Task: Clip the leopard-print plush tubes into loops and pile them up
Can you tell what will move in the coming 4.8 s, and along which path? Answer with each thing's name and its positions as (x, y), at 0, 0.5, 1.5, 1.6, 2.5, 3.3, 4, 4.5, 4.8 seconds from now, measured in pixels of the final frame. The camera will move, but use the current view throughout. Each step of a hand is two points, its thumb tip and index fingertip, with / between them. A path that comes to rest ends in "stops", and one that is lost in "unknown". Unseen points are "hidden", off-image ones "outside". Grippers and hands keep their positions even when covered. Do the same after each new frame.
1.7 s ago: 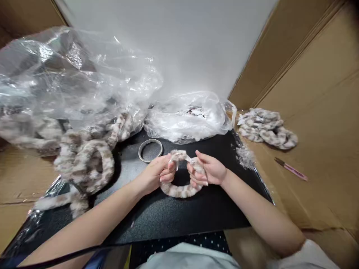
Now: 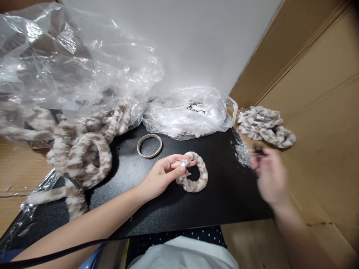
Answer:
leopard-print plush loop: (194, 175) (191, 167) (196, 167) (195, 166) (190, 181) (269, 119) stops
pink thread snips: (256, 169) (196, 166) (223, 159) (237, 152) (284, 170) stops
thin tape roll: (150, 146) (150, 146) (150, 146) (150, 146) (150, 146) (150, 146) (139, 177) (131, 173) (124, 179)
left hand: (189, 167)/(192, 160) (187, 168)/(190, 159) (187, 166)/(191, 159) (185, 164)/(189, 155) (181, 160)/(184, 150) (174, 159)/(177, 159) (142, 189)/(143, 194) (133, 186)/(135, 188) (126, 188)/(128, 192)

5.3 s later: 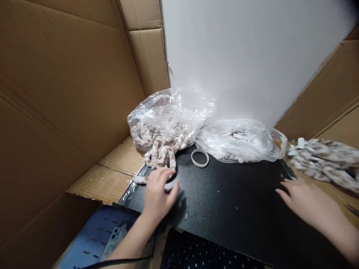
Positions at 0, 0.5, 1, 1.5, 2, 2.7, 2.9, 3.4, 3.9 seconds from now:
leopard-print plush tube: (162, 155) (159, 129) (210, 118) (204, 133) (203, 139) (193, 155) (196, 154) (198, 152) (198, 152)
left hand: (178, 180)/(177, 173) (151, 126)/(150, 131) (214, 121)/(198, 129) (212, 129)/(193, 133) (213, 144)/(204, 145) (218, 146)/(219, 153) (224, 153)/(227, 159) (230, 164)/(231, 168) (229, 163)/(231, 168)
right hand: (274, 185)/(271, 184) (215, 165)/(210, 164) (206, 131)/(204, 125) (233, 154)/(233, 163) (233, 163)/(236, 172) (222, 174)/(223, 184) (225, 168)/(223, 177) (228, 167)/(225, 179) (228, 168)/(225, 179)

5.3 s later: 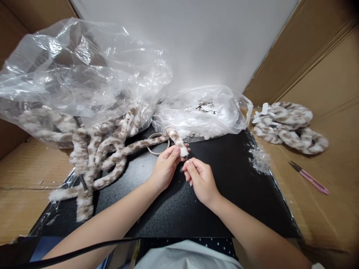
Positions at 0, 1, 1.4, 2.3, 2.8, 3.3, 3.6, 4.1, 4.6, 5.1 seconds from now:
leopard-print plush tube: (146, 143) (147, 142) (147, 142) (145, 143) (148, 142) (146, 142) (148, 149) (188, 175) (195, 137) (207, 151)
thin dark metal threading rod: (186, 158) (189, 160) hidden hidden (193, 162) (193, 161) (217, 179) (224, 252) (169, 206) (123, 169)
left hand: (180, 147)/(187, 148) (188, 153)/(194, 158) (190, 155)/(195, 159) (190, 163)/(190, 152) (192, 164)/(185, 167) (191, 164)/(189, 164) (198, 183)/(191, 190) (217, 244)/(200, 233) (176, 167)/(172, 167) (186, 159)/(186, 158)
right hand: (187, 161)/(183, 172) (187, 162)/(184, 173) (188, 160)/(187, 176) (192, 163)/(193, 173) (196, 160)/(194, 164) (196, 157)/(196, 159) (194, 153)/(187, 173) (188, 118)/(179, 130) (227, 85)/(223, 98) (247, 126)/(245, 132)

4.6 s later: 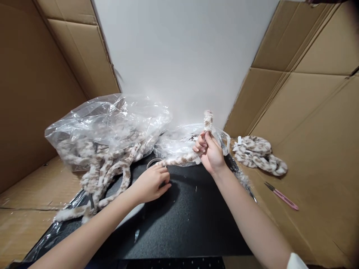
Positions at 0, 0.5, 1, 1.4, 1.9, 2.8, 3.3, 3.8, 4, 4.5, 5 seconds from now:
leopard-print plush tube: (188, 159) (197, 169) (190, 197) (184, 201) (181, 203) (174, 212) (173, 215) (173, 216) stops
thin dark metal threading rod: (168, 216) (134, 184) (133, 178) (187, 148) (190, 172) (188, 182) stops
left hand: (174, 185)/(170, 185) (182, 176)/(182, 177) (153, 165)/(162, 165) (182, 175)/(185, 180) (180, 170)/(176, 176) (183, 185)/(178, 190) (181, 184)/(177, 189) (181, 186)/(178, 189) (180, 183)/(176, 187) (182, 186)/(177, 190) (182, 187)/(177, 191)
right hand: (205, 129)/(203, 135) (220, 151)/(219, 155) (213, 180)/(211, 182) (194, 162)/(191, 158) (191, 174)/(192, 181) (188, 182)/(186, 188) (187, 184)/(186, 190) (186, 184)/(185, 188) (188, 182)/(186, 183) (188, 182)/(187, 186) (188, 183)/(187, 186)

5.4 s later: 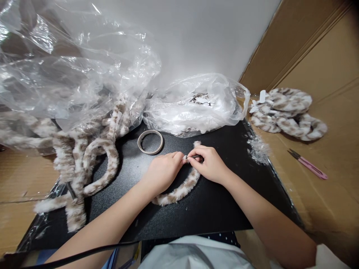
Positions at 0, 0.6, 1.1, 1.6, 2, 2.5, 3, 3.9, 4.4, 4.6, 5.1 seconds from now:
leopard-print plush tube: (173, 197) (171, 198) (170, 200) (171, 200) (168, 205) (170, 209) stops
thin dark metal threading rod: (194, 157) (194, 155) (193, 158) (192, 160) (193, 156) (199, 146) (199, 146) (197, 150) (196, 149) (196, 149) (194, 152)
left hand: (184, 161)/(178, 165) (183, 158)/(176, 166) (183, 162)/(177, 170) (184, 163)/(178, 170) (183, 158)/(179, 172) (187, 160)/(182, 172) (188, 160)/(184, 170) (186, 158)/(183, 169) (187, 159)/(185, 170) (187, 160)/(184, 171) (188, 162)/(182, 173)
right hand: (190, 159)/(188, 163) (190, 156)/(189, 160) (189, 160)/(189, 163) (188, 162)/(188, 165) (189, 159)/(189, 161) (190, 150)/(190, 151) (190, 149)/(190, 150) (182, 158)/(183, 157) (187, 151)/(188, 153) (185, 153)/(188, 153) (183, 157)/(184, 158)

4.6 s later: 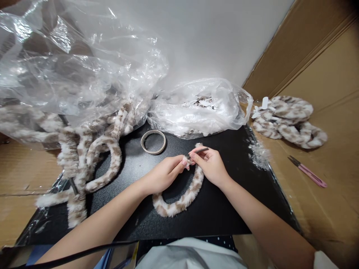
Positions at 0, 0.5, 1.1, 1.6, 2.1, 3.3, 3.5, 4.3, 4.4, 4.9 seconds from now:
right hand: (189, 154)/(190, 155) (186, 158)/(186, 160) (187, 157)/(189, 157) (185, 158)/(186, 159) (188, 154)/(189, 156) (185, 158)/(186, 163) (185, 158)/(186, 162) (192, 153)/(192, 151) (191, 154)/(192, 152) (188, 160)/(191, 158)

